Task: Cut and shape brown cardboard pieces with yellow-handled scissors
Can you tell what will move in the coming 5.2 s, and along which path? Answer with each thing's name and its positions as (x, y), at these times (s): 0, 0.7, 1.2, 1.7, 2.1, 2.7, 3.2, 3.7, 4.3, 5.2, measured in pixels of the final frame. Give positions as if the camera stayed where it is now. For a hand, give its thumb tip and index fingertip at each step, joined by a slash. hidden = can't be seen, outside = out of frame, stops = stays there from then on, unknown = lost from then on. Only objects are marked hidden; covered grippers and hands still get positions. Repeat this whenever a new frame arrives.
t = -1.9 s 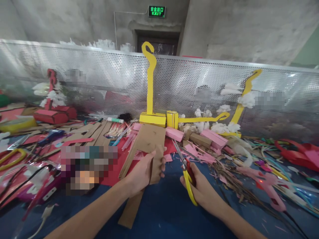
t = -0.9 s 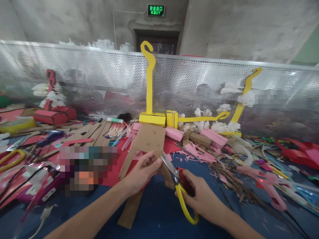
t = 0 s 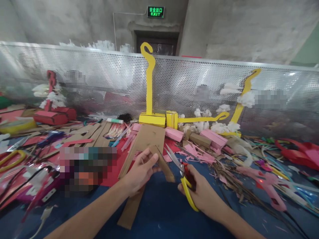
short brown cardboard strip: (164, 165) (162, 165) (129, 154) (124, 159) (151, 153) (158, 148) (156, 143) (158, 148) (162, 149) (164, 159)
left hand: (159, 155)/(161, 152) (160, 156)/(162, 153) (126, 157)/(129, 154) (125, 149)/(126, 153) (154, 143)/(148, 148) (152, 143)/(159, 149) (163, 152)/(161, 151) (166, 160)/(166, 158) (162, 153)/(162, 153) (167, 163)/(163, 164)
right hand: (178, 184)/(184, 180) (182, 191)/(183, 185) (181, 182)/(183, 178) (181, 181)/(182, 177) (181, 179)/(183, 176) (181, 176)/(185, 174) (180, 178)/(185, 177) (179, 188)/(184, 186) (179, 181)/(185, 185) (177, 192)/(189, 184)

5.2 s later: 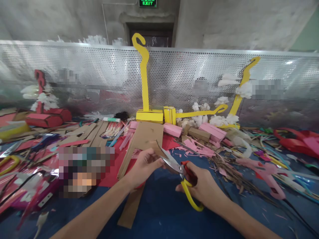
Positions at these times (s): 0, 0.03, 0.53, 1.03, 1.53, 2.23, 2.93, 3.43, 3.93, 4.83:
yellow and red handled scissors: (183, 175) (183, 175) (185, 173) (182, 169) (183, 171) (186, 167) (194, 178) stops
short brown cardboard strip: (162, 156) (162, 156) (164, 157) (158, 149) (161, 153) (157, 155) (145, 147) (148, 149) (159, 169) (163, 172)
brown cardboard strip: (131, 208) (131, 208) (131, 208) (131, 208) (131, 208) (131, 208) (131, 208) (156, 188) (164, 160) (167, 169)
left hand: (165, 160)/(162, 161) (165, 160)/(162, 161) (165, 158)/(166, 157) (164, 153)/(162, 153) (165, 154)/(166, 152) (161, 149)/(158, 148) (142, 137)/(150, 136) (145, 139)/(156, 139) (167, 158)/(166, 159) (170, 158)/(176, 164)
right hand: (176, 187)/(189, 179) (177, 187)/(189, 179) (177, 177)/(193, 178) (180, 176)/(185, 170) (179, 178)/(189, 176) (181, 171)/(185, 165) (169, 191)/(166, 191) (140, 219)/(139, 216) (170, 182)/(159, 180) (180, 155)/(176, 154)

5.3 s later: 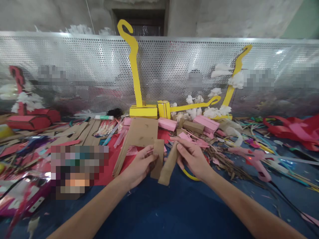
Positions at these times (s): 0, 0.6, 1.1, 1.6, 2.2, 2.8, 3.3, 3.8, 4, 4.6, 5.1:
short brown cardboard strip: (158, 159) (165, 163) (167, 167) (167, 168) (169, 167) (167, 148) (163, 149) (166, 152) (166, 152) (165, 151) (166, 155)
brown cardboard strip: (169, 164) (167, 167) (168, 167) (168, 168) (170, 167) (167, 148) (163, 148) (166, 150) (166, 150) (165, 150) (166, 155)
left hand: (162, 154)/(162, 148) (169, 163)/(167, 147) (172, 168)/(167, 147) (174, 169)/(172, 152) (175, 169)/(172, 151) (165, 154)/(164, 151) (159, 152)/(160, 149) (157, 154)/(159, 150) (158, 153)/(160, 149) (156, 153)/(153, 153) (164, 162)/(164, 162)
right hand: (177, 145)/(172, 143) (169, 153)/(175, 146) (171, 152)/(171, 149) (171, 152)/(172, 151) (171, 152)/(173, 153) (180, 142)/(182, 148) (177, 150)/(175, 147) (178, 152)/(175, 149) (177, 152)/(174, 149) (176, 152)/(176, 153) (180, 145)/(180, 153)

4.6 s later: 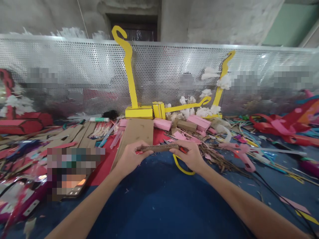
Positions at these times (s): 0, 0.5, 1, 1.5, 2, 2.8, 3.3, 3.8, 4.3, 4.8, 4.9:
yellow and red handled scissors: (181, 161) (181, 161) (181, 161) (181, 161) (181, 161) (178, 154) (179, 141) (170, 151) (168, 155) stops
short brown cardboard strip: (160, 149) (161, 152) (163, 159) (164, 157) (163, 158) (155, 152) (154, 151) (157, 153) stops
brown cardboard strip: (160, 148) (161, 152) (163, 159) (164, 157) (164, 158) (155, 152) (154, 151) (157, 153) stops
left hand: (152, 151)/(149, 151) (160, 158)/(160, 160) (166, 160)/(165, 167) (167, 159)/(166, 164) (167, 160)/(167, 167) (156, 149)/(157, 152) (153, 148)/(153, 148) (157, 150)/(158, 146) (159, 152)/(160, 145) stops
right hand: (170, 149)/(171, 150) (174, 142)/(174, 150) (165, 152)/(168, 157) (166, 150)/(169, 159) (166, 151)/(169, 159) (181, 161)/(183, 153) (186, 147)/(187, 141) (171, 159)/(173, 150) (169, 162)/(173, 157) (169, 163)/(176, 161) (168, 163)/(176, 161)

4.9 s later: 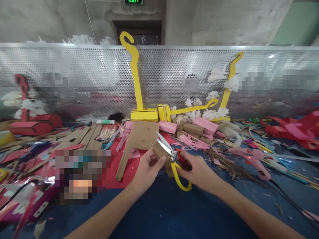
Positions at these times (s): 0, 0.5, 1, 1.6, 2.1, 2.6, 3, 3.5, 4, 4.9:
yellow and red handled scissors: (176, 160) (182, 151) (182, 157) (184, 162) stops
short brown cardboard strip: (164, 159) (164, 156) (167, 161) (171, 168) (171, 168) (170, 158) (170, 158) (168, 155) (171, 158) (171, 159)
brown cardboard strip: (164, 159) (164, 156) (167, 161) (171, 168) (171, 168) (170, 158) (170, 158) (168, 155) (171, 159) (171, 160)
right hand: (175, 168)/(184, 167) (181, 156)/(183, 158) (184, 156)/(183, 152) (180, 158)/(180, 164) (180, 157)/(178, 163) (182, 152)/(182, 158) (183, 152)/(182, 158) (182, 154)/(182, 158) (179, 158)/(180, 158) (180, 159)/(180, 158)

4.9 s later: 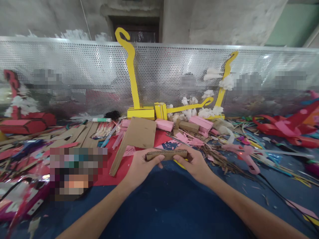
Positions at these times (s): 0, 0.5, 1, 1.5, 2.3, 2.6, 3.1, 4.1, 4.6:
yellow and red handled scissors: (179, 162) (179, 162) (179, 162) (179, 162) (179, 162) (179, 162) (179, 162) (189, 134) (182, 140)
short brown cardboard strip: (166, 155) (166, 157) (166, 157) (165, 156) (164, 157) (168, 159) (165, 168) stops
brown cardboard strip: (166, 156) (166, 157) (166, 157) (165, 156) (164, 158) (168, 162) (165, 171) stops
large brown cardboard sheet with narrow tail: (140, 133) (140, 133) (140, 133) (140, 133) (140, 133) (140, 133) (141, 133) (122, 110) (126, 122)
left hand: (163, 155)/(165, 154) (165, 153)/(165, 156) (164, 154)/(164, 156) (163, 152)/(162, 156) (161, 153)/(161, 156) (165, 160)/(165, 163) (129, 133)/(124, 131) (132, 132)/(131, 137) (130, 130)/(123, 125)
right hand: (175, 156)/(175, 155) (174, 155)/(176, 161) (173, 155)/(176, 160) (173, 154)/(175, 159) (172, 157)/(173, 159) (173, 160)/(171, 161) (175, 159)/(173, 160) (193, 138)/(194, 132) (181, 146)/(184, 141)

